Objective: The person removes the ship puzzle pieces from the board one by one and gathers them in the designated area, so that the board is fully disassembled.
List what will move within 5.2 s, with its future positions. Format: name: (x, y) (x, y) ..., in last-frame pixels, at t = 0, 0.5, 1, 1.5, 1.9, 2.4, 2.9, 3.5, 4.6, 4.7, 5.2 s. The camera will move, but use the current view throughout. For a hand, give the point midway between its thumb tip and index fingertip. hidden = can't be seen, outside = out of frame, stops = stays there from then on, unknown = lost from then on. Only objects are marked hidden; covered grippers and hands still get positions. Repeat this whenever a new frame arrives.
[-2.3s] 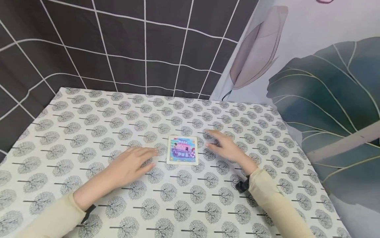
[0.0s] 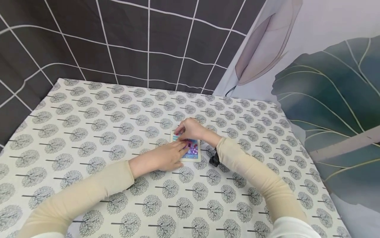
teal, white and pink corner puzzle piece: (176, 137) (176, 136) (176, 136) (176, 137) (177, 137) (177, 138) (182, 135) (194, 134) (207, 138) stops
left hand: (189, 157) (189, 157) (189, 157) (189, 159) (187, 161) (182, 160) stops
right hand: (178, 138) (178, 138) (178, 138) (178, 138) (179, 138) (176, 138) (183, 135) (195, 133) (208, 139) stops

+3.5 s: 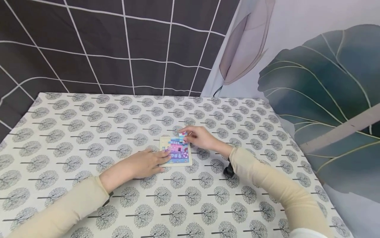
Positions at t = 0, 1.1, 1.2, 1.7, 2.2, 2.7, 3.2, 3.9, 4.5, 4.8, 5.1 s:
teal, white and pink corner puzzle piece: (183, 138) (196, 141) stops
right hand: (183, 136) (197, 141) stops

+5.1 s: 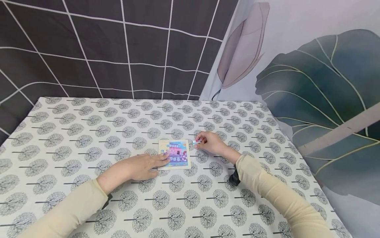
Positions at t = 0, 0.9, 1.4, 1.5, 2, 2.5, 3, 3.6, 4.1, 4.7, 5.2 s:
left hand: (166, 168) (166, 167) (167, 165) (167, 164) (165, 164) (166, 164) (178, 162) (182, 163) stops
right hand: (197, 145) (199, 138) (184, 135) (182, 135) (173, 140) (169, 145) stops

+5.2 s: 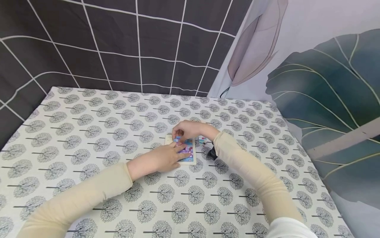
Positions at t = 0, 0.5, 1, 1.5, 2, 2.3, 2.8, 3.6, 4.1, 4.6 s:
blue puzzle piece with ship windows: (179, 139) (179, 139) (180, 137) (186, 137) (192, 138) (195, 137) (202, 139) (210, 141) (215, 141) (215, 141)
left hand: (188, 161) (182, 164) stops
right hand: (178, 143) (180, 143) (181, 140) (186, 138) (193, 137) (196, 137) (204, 139) (213, 142) (218, 142) (218, 141)

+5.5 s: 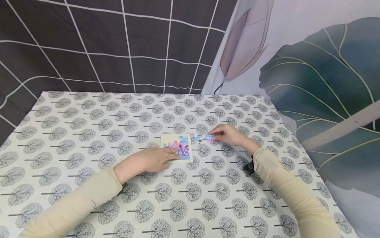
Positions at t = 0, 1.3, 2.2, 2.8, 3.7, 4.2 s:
right hand: (213, 137) (204, 131) (190, 132) (184, 140) stops

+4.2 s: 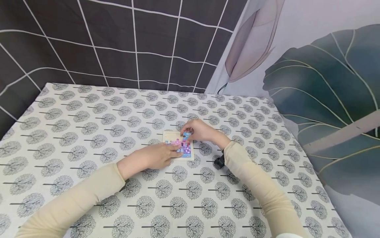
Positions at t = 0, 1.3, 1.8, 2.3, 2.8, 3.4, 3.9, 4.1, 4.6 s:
sky-blue corner puzzle piece: (186, 136) (189, 131) (199, 133) (208, 133) (218, 135) (229, 136) (230, 137) (228, 137) (226, 136)
right hand: (185, 139) (188, 133) (200, 133) (210, 133) (220, 135) (231, 136) (232, 137) (230, 137) (228, 136)

